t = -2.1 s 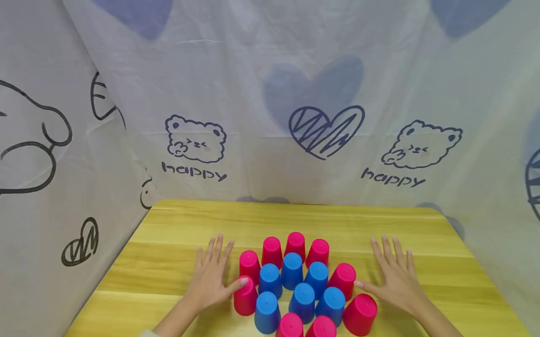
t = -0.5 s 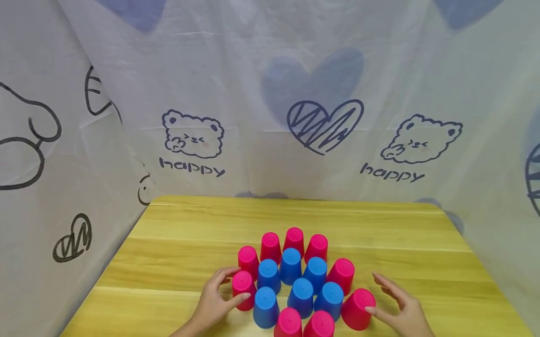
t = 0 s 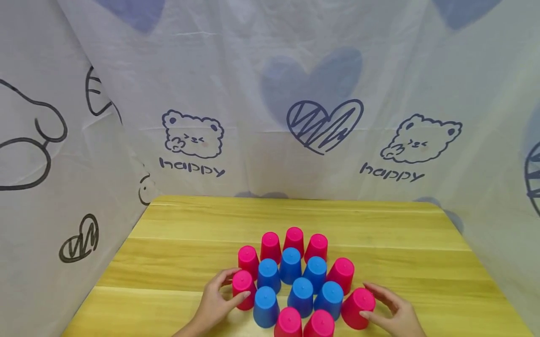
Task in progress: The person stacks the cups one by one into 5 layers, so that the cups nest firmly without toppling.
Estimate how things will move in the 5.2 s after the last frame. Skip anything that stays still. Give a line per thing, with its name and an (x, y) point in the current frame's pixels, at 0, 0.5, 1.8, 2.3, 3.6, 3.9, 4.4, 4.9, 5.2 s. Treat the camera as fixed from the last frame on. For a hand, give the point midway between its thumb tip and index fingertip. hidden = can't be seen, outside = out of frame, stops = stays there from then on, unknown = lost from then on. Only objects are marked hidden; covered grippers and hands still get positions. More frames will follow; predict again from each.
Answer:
pink plastic cup: (244, 291) (242, 290) (219, 268) (223, 246) (242, 230) (244, 228) (251, 228) (257, 228) (259, 227)
pink plastic cup: (358, 308) (358, 308) (358, 307) (364, 302) (379, 267) (374, 261) (360, 251) (347, 243) (330, 231)
left hand: (246, 275) (243, 275) (220, 252) (223, 234) (241, 217) (244, 216) (251, 216) (257, 215) (259, 215)
right hand: (354, 287) (353, 289) (353, 289) (359, 283) (376, 254) (371, 247) (358, 237) (346, 228) (330, 217)

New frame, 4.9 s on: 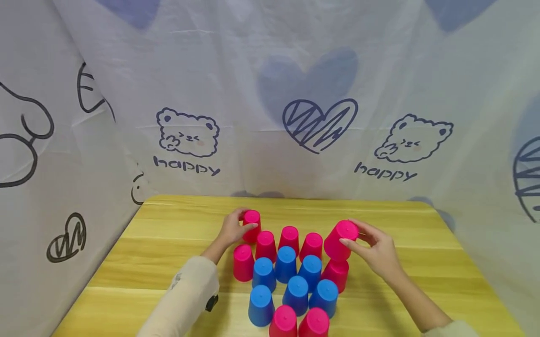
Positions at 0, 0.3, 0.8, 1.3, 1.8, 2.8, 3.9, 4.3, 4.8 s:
pink plastic cup: (341, 241) (325, 229) (299, 213) (291, 207) (289, 204) (286, 209) (279, 221) stops
left hand: (252, 214) (255, 214) (259, 213) (256, 213) (241, 216) (239, 245) (241, 251) stops
right hand: (340, 226) (325, 215) (299, 201) (289, 195) (287, 192) (283, 197) (278, 211) (278, 214) (281, 211)

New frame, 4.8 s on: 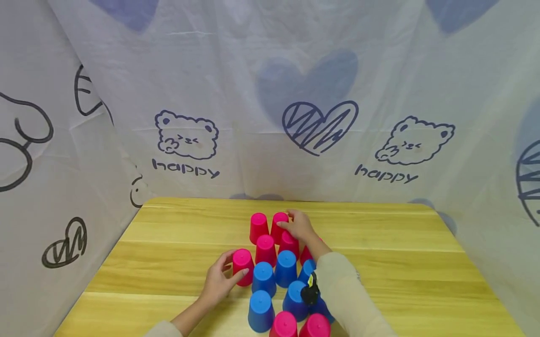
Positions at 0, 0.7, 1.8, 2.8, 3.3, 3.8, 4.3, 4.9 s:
pink plastic cup: (243, 267) (243, 266) (236, 251) (254, 236) (265, 225) (283, 212) (296, 211) (305, 219)
left hand: (243, 254) (243, 251) (235, 238) (253, 224) (264, 212) (280, 201) (294, 202) (304, 210)
right hand: (281, 214) (291, 212) (305, 228) (312, 238) stops

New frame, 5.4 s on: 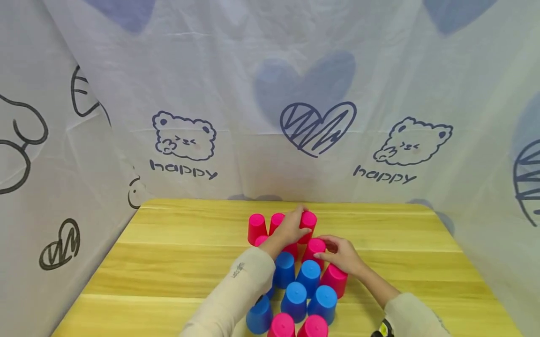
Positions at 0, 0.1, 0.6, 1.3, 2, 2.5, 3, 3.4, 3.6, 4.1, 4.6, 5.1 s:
pink plastic cup: (315, 252) (315, 252) (316, 250) (316, 250) (318, 246) (321, 238) (321, 234) stops
pink plastic cup: (262, 242) (262, 242) (262, 242) (262, 242) (262, 242) (262, 242) (262, 242) (262, 242) (262, 242) (267, 250) (264, 247) (267, 253)
left hand: (305, 217) (305, 219) (303, 222) (298, 224) (304, 211) (296, 213) (283, 221) (274, 229) (270, 232) (264, 234) stops
right hand: (311, 242) (311, 241) (314, 238) (315, 236) (316, 232) (319, 224) (319, 220) stops

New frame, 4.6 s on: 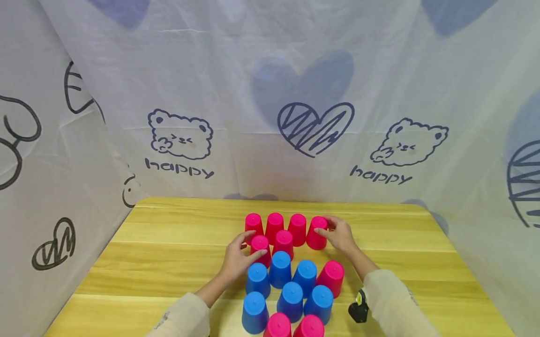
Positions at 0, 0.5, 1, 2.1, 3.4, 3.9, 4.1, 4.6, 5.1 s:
pink plastic cup: (331, 278) (331, 278) (331, 278) (331, 278) (331, 278) (331, 273) (331, 271) (336, 257) (339, 247)
right hand: (315, 220) (317, 220) (324, 217) (331, 250) (328, 264) (328, 260) (329, 257) (334, 243) (337, 232)

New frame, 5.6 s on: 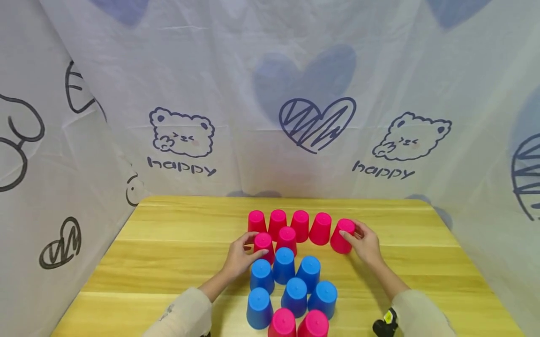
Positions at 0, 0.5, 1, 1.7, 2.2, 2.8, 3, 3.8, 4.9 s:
pink plastic cup: (264, 248) (264, 248) (264, 247) (258, 244) (253, 241) (248, 232) (250, 226) (258, 209) (268, 207)
left hand: (263, 237) (263, 237) (262, 237) (257, 230) (251, 227) (247, 219) (248, 215) (256, 199) (266, 195)
right hand: (340, 222) (342, 219) (341, 219) (342, 220) (343, 214) (340, 207) (336, 205) (310, 210) (287, 227)

